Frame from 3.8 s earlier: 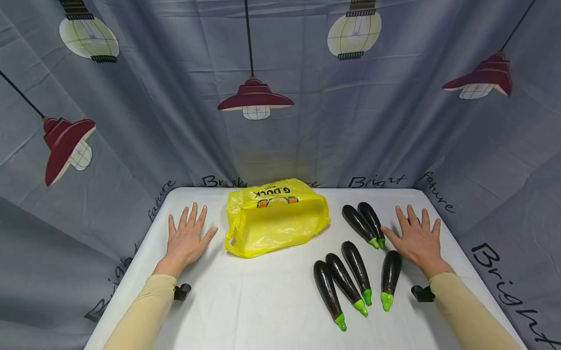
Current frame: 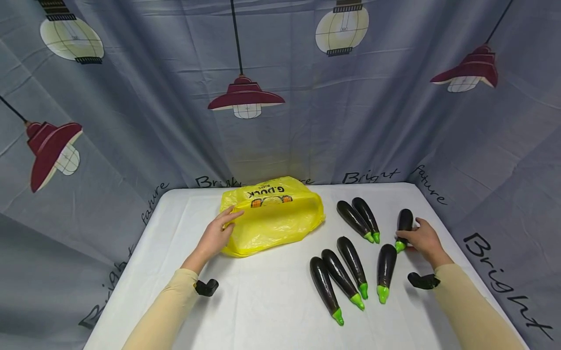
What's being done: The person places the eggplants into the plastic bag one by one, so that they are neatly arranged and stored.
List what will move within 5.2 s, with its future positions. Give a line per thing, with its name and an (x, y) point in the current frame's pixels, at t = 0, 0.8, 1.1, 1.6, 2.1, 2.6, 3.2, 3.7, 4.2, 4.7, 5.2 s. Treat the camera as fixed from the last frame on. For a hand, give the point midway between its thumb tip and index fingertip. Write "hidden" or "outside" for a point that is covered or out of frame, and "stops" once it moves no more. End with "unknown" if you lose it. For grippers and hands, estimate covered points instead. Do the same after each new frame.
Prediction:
dark purple eggplant with green stem: (404, 228) (409, 217) (398, 205) (363, 200) (323, 212) (287, 226) (265, 225) (250, 227) stops
right hand: (418, 228) (421, 216) (408, 205) (374, 200) (334, 211) (296, 224) (272, 223) (256, 224) (255, 226) (255, 229) (263, 228)

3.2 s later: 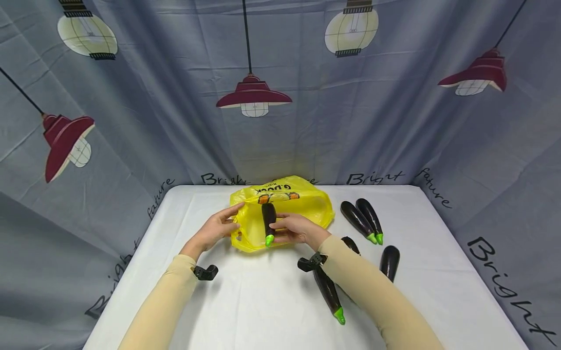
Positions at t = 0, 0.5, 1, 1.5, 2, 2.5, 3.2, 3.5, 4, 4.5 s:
dark purple eggplant with green stem: (269, 223) (254, 224) stops
right hand: (277, 221) (261, 222) (259, 224) (259, 226) (268, 226) (290, 224) (352, 215) (375, 215) (401, 224) (411, 234)

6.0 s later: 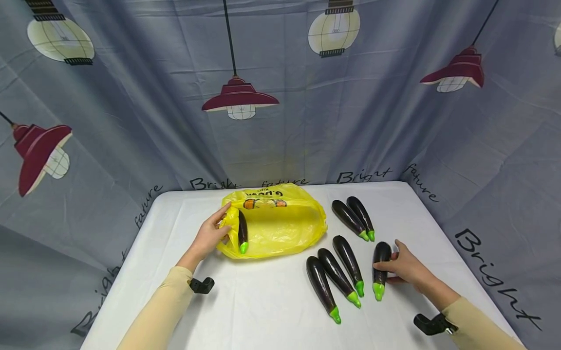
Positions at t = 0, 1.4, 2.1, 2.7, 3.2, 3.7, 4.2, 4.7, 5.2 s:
dark purple eggplant with green stem: (380, 268) (385, 262) (381, 254) (355, 236) (327, 233) (307, 235) (290, 236) (275, 231) (266, 227)
right hand: (393, 254) (394, 253) (390, 245) (363, 227) (335, 224) (313, 227) (296, 226) (281, 223) (274, 219)

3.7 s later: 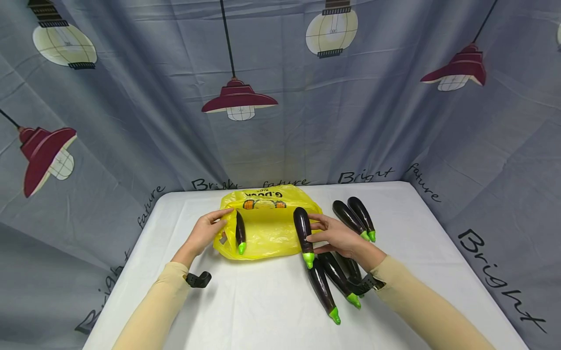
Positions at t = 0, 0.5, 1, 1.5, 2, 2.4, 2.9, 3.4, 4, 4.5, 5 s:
dark purple eggplant with green stem: (304, 235) (288, 235) (274, 231) (266, 227) (261, 226) (259, 226) (259, 227) (254, 228) stops
right hand: (312, 227) (296, 226) (281, 223) (274, 219) (268, 218) (266, 219) (266, 220) (261, 221) (259, 223) (262, 223) (267, 225)

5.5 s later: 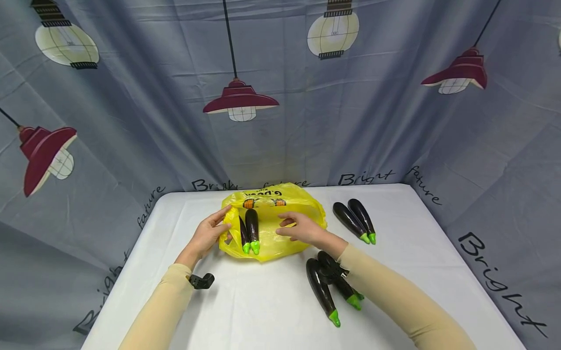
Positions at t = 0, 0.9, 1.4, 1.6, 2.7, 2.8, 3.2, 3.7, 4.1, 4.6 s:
dark purple eggplant with green stem: (348, 261) (348, 261) (348, 261) (348, 261) (348, 261) (348, 261) (348, 261) (352, 274) stops
right hand: (282, 225) (330, 228) (349, 236) (352, 241) (360, 256) stops

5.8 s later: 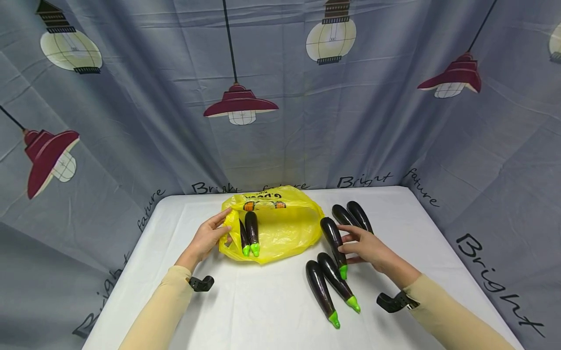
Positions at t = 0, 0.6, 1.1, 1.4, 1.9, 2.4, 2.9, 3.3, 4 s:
dark purple eggplant with green stem: (335, 246) (306, 240) (288, 235) (278, 234) (267, 230) stops
right hand: (344, 238) (315, 234) (297, 228) (286, 228) (275, 223) stops

